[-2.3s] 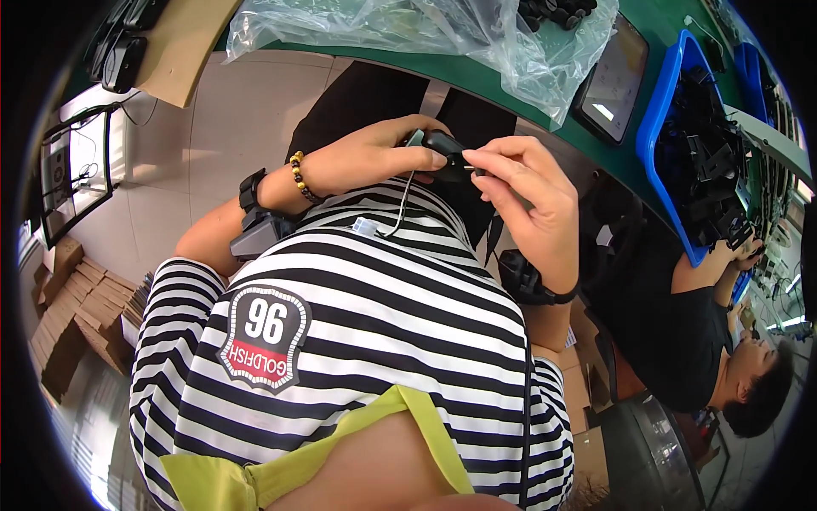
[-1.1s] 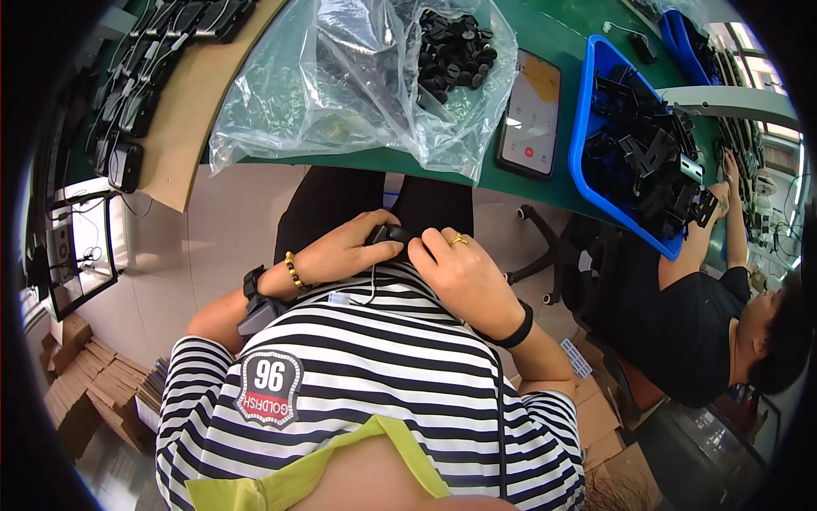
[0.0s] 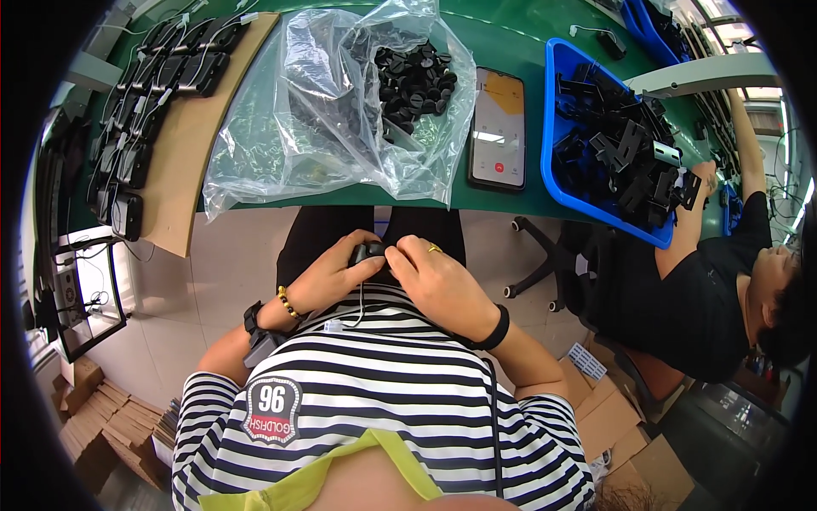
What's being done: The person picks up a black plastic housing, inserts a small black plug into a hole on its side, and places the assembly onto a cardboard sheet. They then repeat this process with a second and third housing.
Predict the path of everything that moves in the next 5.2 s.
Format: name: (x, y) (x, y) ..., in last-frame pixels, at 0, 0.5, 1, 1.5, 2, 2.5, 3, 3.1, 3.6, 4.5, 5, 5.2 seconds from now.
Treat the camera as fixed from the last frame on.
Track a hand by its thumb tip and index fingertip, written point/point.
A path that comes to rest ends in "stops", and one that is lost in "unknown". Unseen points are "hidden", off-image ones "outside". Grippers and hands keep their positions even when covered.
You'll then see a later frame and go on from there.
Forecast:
black plastic housing with white cable: (368, 254) (373, 261) (376, 257) (377, 258) (378, 260) (380, 259) (379, 261) (378, 262) (375, 266) (374, 256) (378, 252) (384, 252)
right hand: (395, 270)/(404, 261) (392, 278)/(405, 267) (387, 272)/(400, 257) (392, 269)/(405, 256) (397, 277)/(406, 259) (397, 274)/(404, 256) (399, 281)/(406, 269) (397, 282)/(406, 272) (389, 282)/(405, 270) (398, 275)/(407, 259) (398, 266)/(403, 248) (394, 256)/(397, 238)

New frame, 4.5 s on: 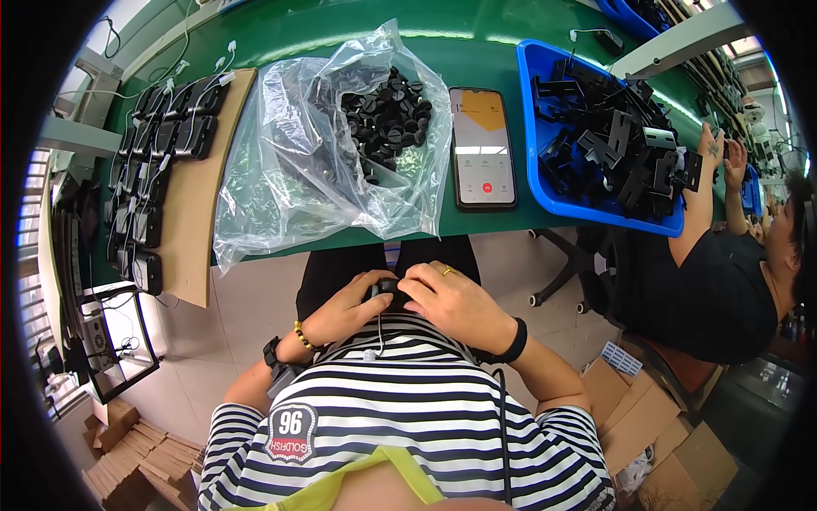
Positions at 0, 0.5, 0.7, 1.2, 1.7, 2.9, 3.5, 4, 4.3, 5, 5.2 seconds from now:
black plastic housing with white cable: (383, 289) (386, 284) (392, 283) (386, 279) (401, 281) (400, 274) stops
left hand: (388, 300)/(391, 276) (387, 294)/(390, 273) (388, 291)/(391, 268) (389, 286)/(391, 267) (402, 290)/(400, 267) (405, 282)/(405, 269) (402, 278)/(402, 272) (401, 280)/(398, 275) (403, 280)/(395, 268) (405, 280)/(402, 263) (406, 282)/(402, 260)
right hand: (407, 304)/(413, 289) (406, 296)/(407, 278) (402, 287)/(401, 269) (392, 275)/(395, 263) (409, 286)/(404, 268) (412, 278)/(405, 257) (417, 279)/(408, 266) (414, 283)/(417, 272) (416, 272)/(425, 265) (420, 282)/(414, 268) (420, 271)/(419, 254)

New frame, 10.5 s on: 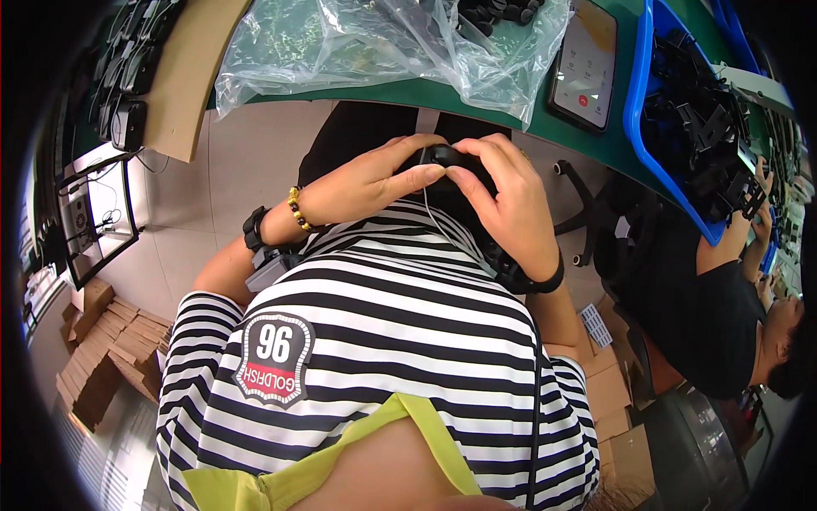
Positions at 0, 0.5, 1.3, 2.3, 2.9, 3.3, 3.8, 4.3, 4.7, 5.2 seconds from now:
black plastic housing with white cable: (442, 158) (439, 155) (435, 157) hidden outside stops
black plastic housing with white cable: outside outside outside outside outside outside outside (349, 185) (406, 224) (427, 206)
left hand: (435, 171)/(441, 142) (434, 170)/(440, 137) (430, 171)/(437, 140) (393, 175)/(438, 156) (364, 162)/(407, 157) (369, 179)/(409, 170) (361, 179)/(402, 171) (334, 221)/(397, 174) (393, 236)/(434, 186) (415, 214)/(442, 191)

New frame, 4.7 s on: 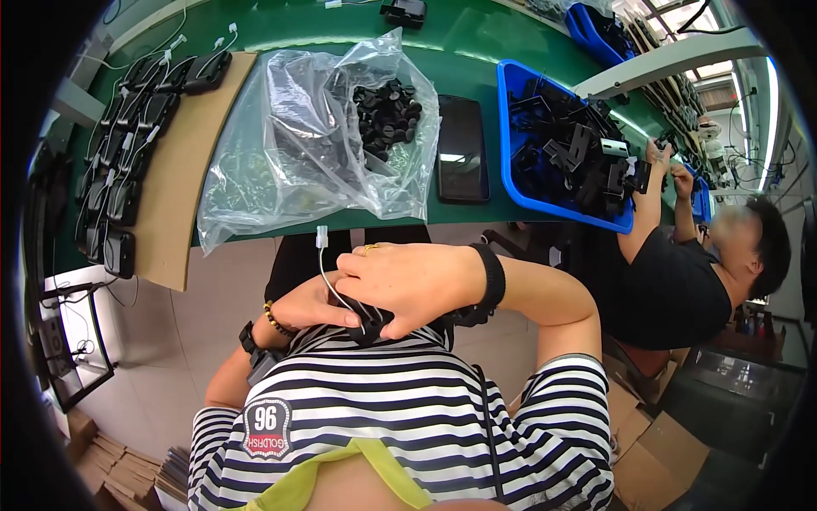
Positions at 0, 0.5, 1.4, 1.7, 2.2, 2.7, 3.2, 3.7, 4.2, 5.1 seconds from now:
black plastic housing with white cable: (361, 313) (371, 296) (370, 287) (373, 275) (366, 274) (356, 274) (351, 280) (351, 278) (348, 269) (351, 284)
black mounting bracket: hidden hidden (560, 154) (468, 246) (384, 311) (362, 310) (365, 307) (364, 308) hidden hidden
small black knob screw: hidden hidden hidden hidden hidden hidden (408, 132) (418, 142) (384, 258) (373, 282)
left hand: (354, 325)/(374, 281) (365, 304)/(381, 283) (363, 292)/(378, 269) (363, 274)/(377, 259) (360, 272)/(368, 255) (361, 278)/(365, 260) (358, 294)/(358, 267) (359, 293)/(359, 268) (369, 293)/(362, 261) (374, 310)/(369, 274)
right hand: (387, 326)/(352, 292) (509, 189)/(513, 170) (564, 172)/(557, 171) (492, 258)/(484, 238) (397, 318)/(386, 302) (379, 323)/(376, 312) (409, 136)/(412, 120) (415, 154)/(418, 136) (392, 264)/(380, 244) (372, 286)/(375, 275)

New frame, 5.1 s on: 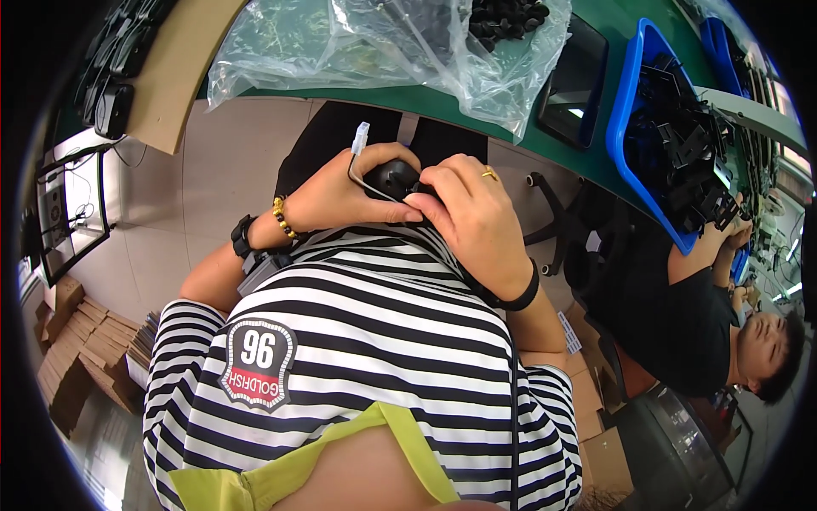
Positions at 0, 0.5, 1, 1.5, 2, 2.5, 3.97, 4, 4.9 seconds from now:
black plastic housing with white cable: (392, 183) (399, 183) (394, 166) (397, 166) (396, 168) (389, 160) (393, 162) (395, 163) (403, 168)
small black knob screw: (423, 189) (422, 181) (421, 173) (420, 171) (418, 169) (417, 167) hidden hidden hidden
left hand: (410, 223)/(417, 177) (419, 225)/(427, 180) (414, 200)/(414, 158) (419, 205)/(416, 167) (416, 206)/(415, 165) (410, 196)/(409, 157) (414, 203)/(414, 156) (414, 203)/(415, 157) (420, 206)/(415, 165)
right hand: (419, 194)/(428, 182) (411, 178)/(439, 189) (411, 183)/(430, 174) (408, 173)/(433, 168) (409, 183)/(427, 172) (403, 177)/(428, 168) (405, 174)/(414, 150) (407, 173)/(416, 149) (417, 179)/(420, 159)

